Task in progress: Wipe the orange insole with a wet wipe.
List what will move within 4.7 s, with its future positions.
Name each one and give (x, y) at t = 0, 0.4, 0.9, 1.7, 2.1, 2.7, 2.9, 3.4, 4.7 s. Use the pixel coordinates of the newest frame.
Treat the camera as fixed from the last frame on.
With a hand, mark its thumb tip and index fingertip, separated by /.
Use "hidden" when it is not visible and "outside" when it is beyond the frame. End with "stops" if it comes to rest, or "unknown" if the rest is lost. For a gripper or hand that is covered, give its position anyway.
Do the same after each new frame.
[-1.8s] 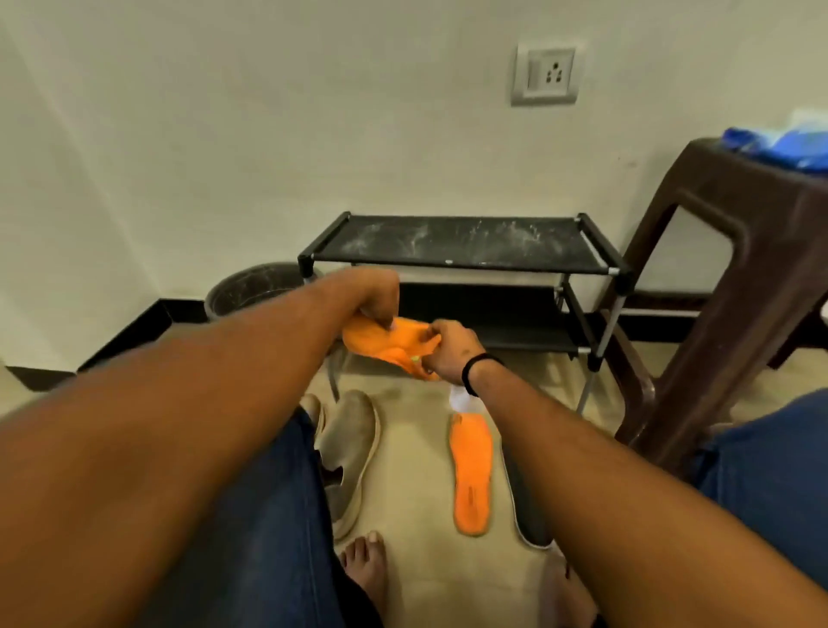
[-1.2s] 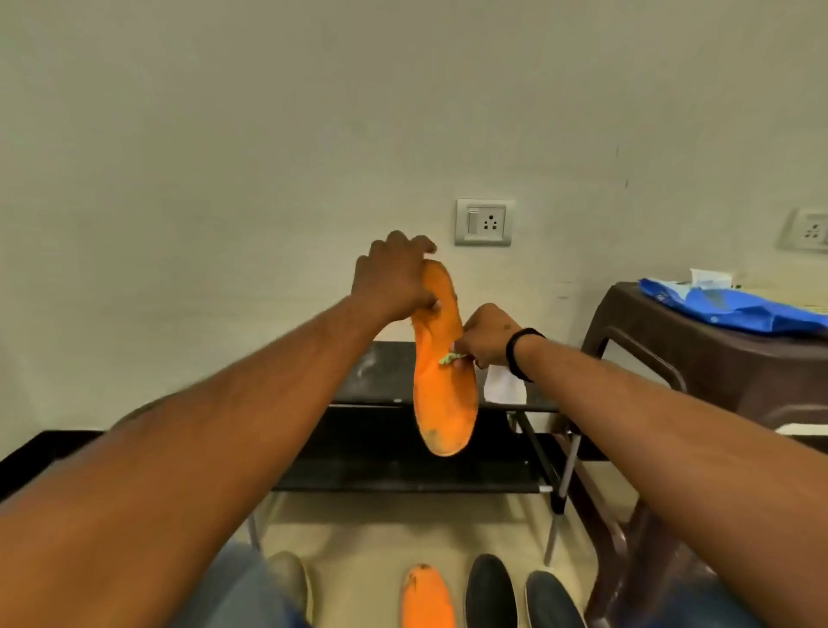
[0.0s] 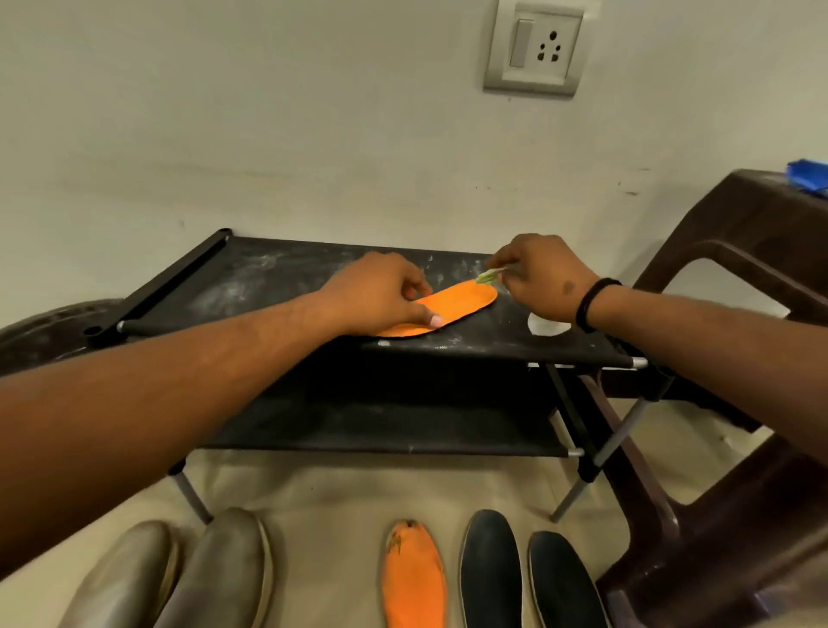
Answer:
orange insole: (437, 308) (432, 311) (437, 309) (436, 311) (437, 311) (432, 311) (437, 310) (430, 311) (419, 320)
white wet wipe: (543, 320) (472, 299) (468, 303) (460, 306) (485, 293) (454, 314) (534, 324) (450, 315) (471, 298)
left hand: (442, 320)/(429, 297) (437, 328)/(425, 314) (437, 327)/(417, 319) (438, 327)/(416, 320) (437, 327)/(415, 322) (439, 327)/(417, 321) (440, 326)/(417, 319) (437, 329)/(414, 322) (413, 328)/(406, 330)
right hand: (509, 270)/(493, 268) (485, 301)/(482, 308) (473, 300)/(475, 307) (468, 305)/(463, 306) (499, 294)/(488, 294) (468, 304)/(466, 309) (487, 290)/(483, 294) (458, 306)/(455, 310) (477, 295)/(480, 301)

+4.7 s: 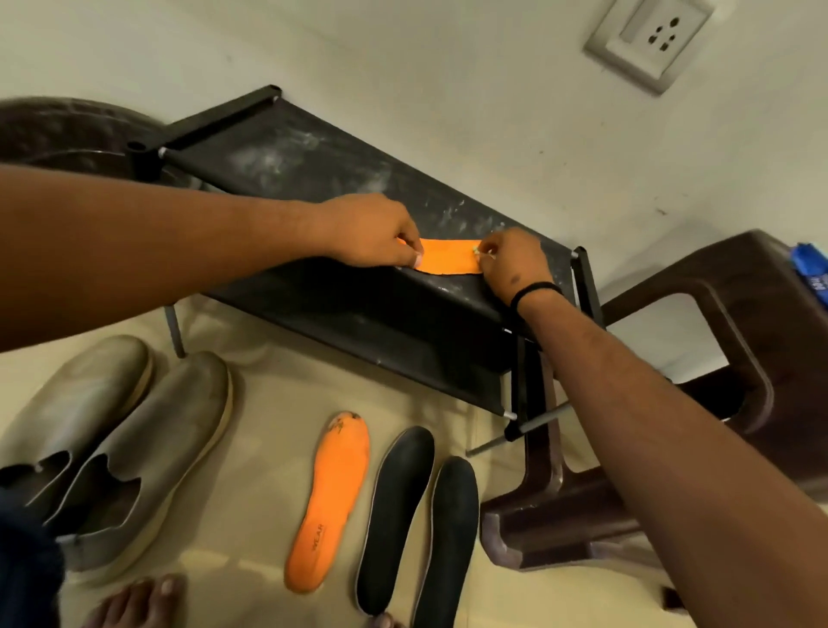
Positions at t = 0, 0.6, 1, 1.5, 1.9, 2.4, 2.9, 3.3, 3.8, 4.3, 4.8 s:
orange insole: (433, 255) (450, 258) (448, 256) (453, 256) (451, 258) (452, 259) (450, 258) (431, 261) (445, 257) (439, 258) (436, 255)
white wet wipe: (481, 253) (471, 270) (458, 264) (485, 255) (474, 244) (471, 242) (491, 260) (448, 261) (485, 262) (458, 266) (454, 252)
left hand: (427, 260)/(417, 259) (442, 269)/(440, 250) (443, 268)/(441, 252) (446, 268)/(443, 254) (445, 268)/(443, 254) (447, 268)/(444, 255) (440, 250)/(441, 249) (425, 243)/(439, 251) (409, 232)/(434, 247) (409, 233)/(433, 249) (405, 229)/(428, 245)
right hand: (488, 252)/(488, 257) (482, 265)/(478, 265) (474, 262)/(468, 266) (493, 254)/(487, 260) (481, 245)/(476, 247) (482, 242)/(474, 243) (499, 259)/(492, 262) (454, 256)/(448, 258) (490, 262)/(484, 266) (466, 264)/(463, 269) (460, 251)/(455, 253)

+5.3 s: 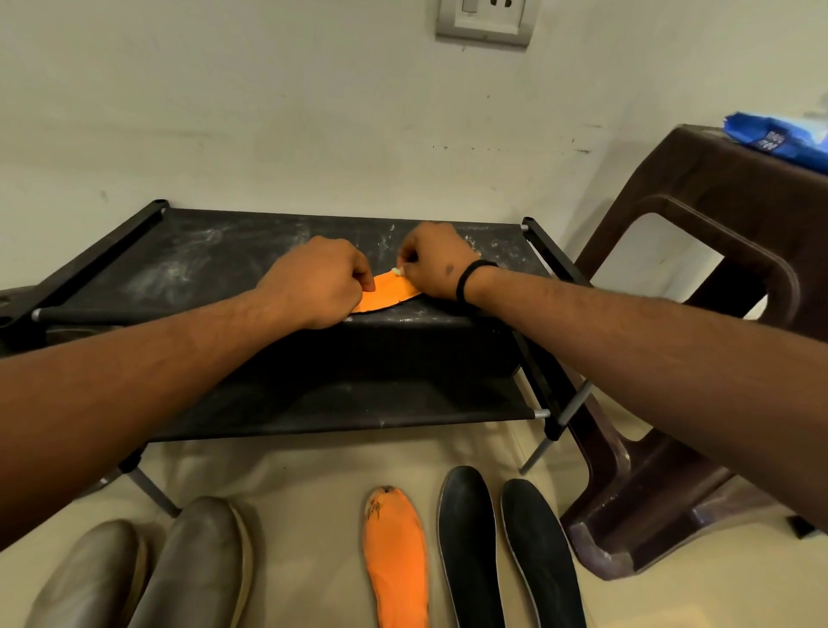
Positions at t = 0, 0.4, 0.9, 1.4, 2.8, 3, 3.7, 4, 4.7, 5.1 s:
orange insole: (384, 291) (378, 297) (384, 290) (397, 284) (403, 283) (401, 284) (391, 285) (400, 284) stops
white wet wipe: (399, 272) (388, 282) (411, 265) (491, 292) (417, 260) (427, 259) (406, 299) (431, 279) (396, 278) (473, 291)
left hand: (342, 277)/(373, 283) (343, 279)/(374, 285) (344, 281)/(362, 284) (403, 290)/(380, 288) (403, 295)/(390, 288) stops
right hand: (411, 265)/(404, 272) (398, 275)/(395, 280) (418, 261)/(415, 266) (456, 259)/(456, 262) (426, 254)/(420, 252) (435, 255)/(431, 251) (416, 287)/(414, 292) (440, 269)/(437, 278) (404, 273)/(400, 278) (435, 256)/(430, 252)

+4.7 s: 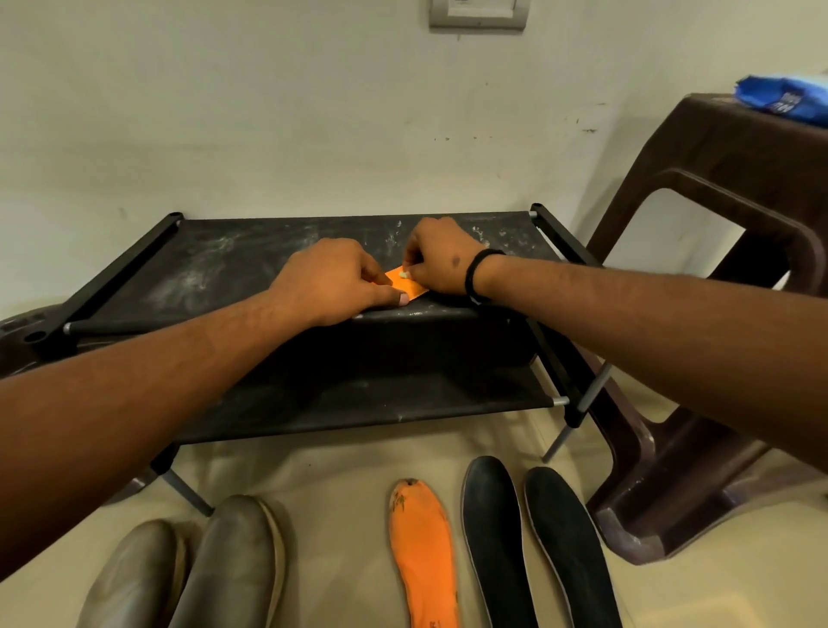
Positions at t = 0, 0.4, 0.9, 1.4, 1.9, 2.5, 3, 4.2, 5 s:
orange insole: (402, 284) (407, 281) (407, 280) (405, 280) (423, 271) (372, 165) (389, 239) (398, 262) (404, 263)
white wet wipe: (405, 273) (483, 281) (493, 275) (424, 282) (494, 284) (466, 238) (435, 239) (403, 274) (483, 292)
left hand: (408, 292)/(394, 287) (412, 292)/(397, 287) (410, 291)/(396, 288) (410, 295)/(389, 297) (444, 279)/(422, 246) (342, 74)/(334, 114) (353, 238)/(336, 234) (385, 293)/(372, 277) (387, 292)/(373, 277)
right hand: (413, 268)/(409, 273) (442, 249)/(438, 245) (451, 243)/(448, 238) (432, 273)/(430, 276) (455, 216)/(453, 216) (432, 138)/(435, 141) (434, 239)/(431, 227) (413, 270)/(406, 271) (431, 266)/(436, 264)

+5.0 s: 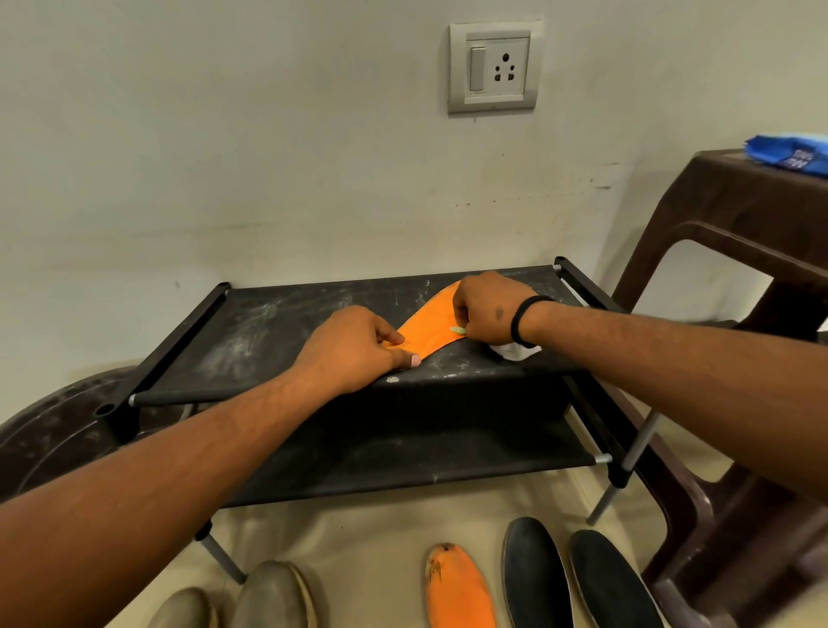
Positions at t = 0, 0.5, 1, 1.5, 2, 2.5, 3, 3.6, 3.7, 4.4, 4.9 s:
orange insole: (433, 324) (443, 307) (433, 320) (442, 311) (429, 325) (420, 327) (449, 331) (419, 347) (426, 343) stops
white wet wipe: (512, 348) (416, 353) (504, 347) (423, 352) (498, 349) (424, 343) (393, 358) (407, 348) (468, 347) (392, 341) (396, 349)
left hand: (418, 353)/(404, 337) (418, 355)/(403, 343) (417, 354)/(404, 339) (419, 357)/(405, 343) (419, 356)/(399, 330) (406, 335)/(383, 343) (388, 355)/(391, 345) (387, 355)/(390, 351) (389, 353)/(390, 352) (385, 358)/(366, 371) (386, 351)/(375, 371)
right hand: (459, 324)/(464, 322) (423, 339)/(415, 348) (458, 318)/(457, 317) (432, 333)/(424, 348) (448, 321)/(445, 321) (431, 329)/(420, 332) (399, 347)/(403, 355) (421, 335)/(422, 344) (437, 320)/(440, 325) (399, 339)/(396, 342) (404, 344)/(402, 351)

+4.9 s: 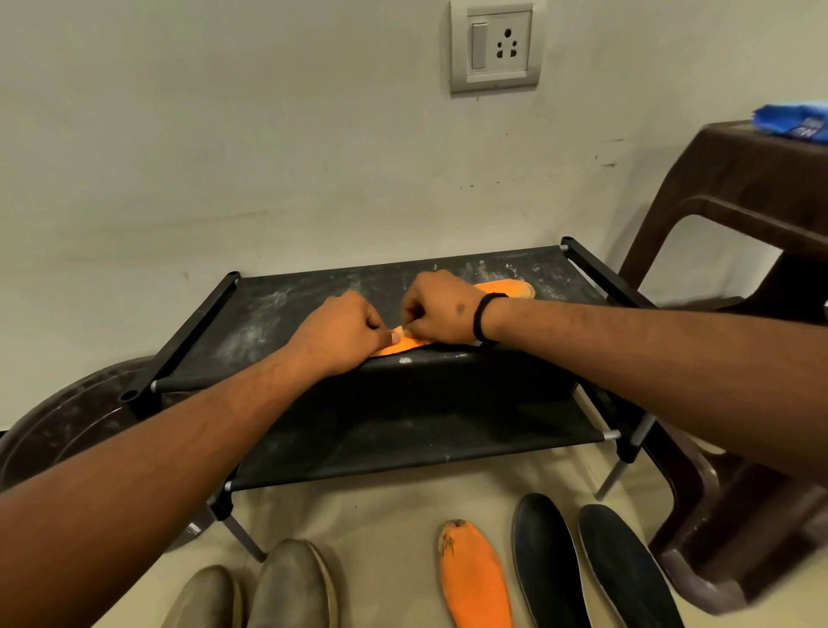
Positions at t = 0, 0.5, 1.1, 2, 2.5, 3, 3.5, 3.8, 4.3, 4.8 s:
orange insole: (433, 321) (432, 321) (448, 314) (438, 319) (444, 319) (436, 324) (433, 324) (418, 321) stops
white wet wipe: (405, 331) hidden hidden (417, 343) (415, 338) (413, 334) (514, 315) (527, 326) (430, 332) (424, 322)
left hand: (395, 334)/(384, 354) (392, 334)/(377, 355) (395, 335)/(375, 357) (394, 335)/(382, 354) (392, 334)/(385, 349) (396, 334)/(390, 334) (401, 326)/(380, 333) (373, 313)/(359, 311) (407, 333)/(410, 326) (406, 334)/(409, 333)
right hand: (412, 326)/(410, 334) (423, 326)/(421, 336) (412, 330)/(407, 334) (424, 336)/(420, 342) (420, 324)/(415, 332) (422, 324)/(419, 333) (476, 286)/(468, 287) (481, 289)/(475, 293) (442, 322)/(437, 327) (432, 312)/(423, 319)

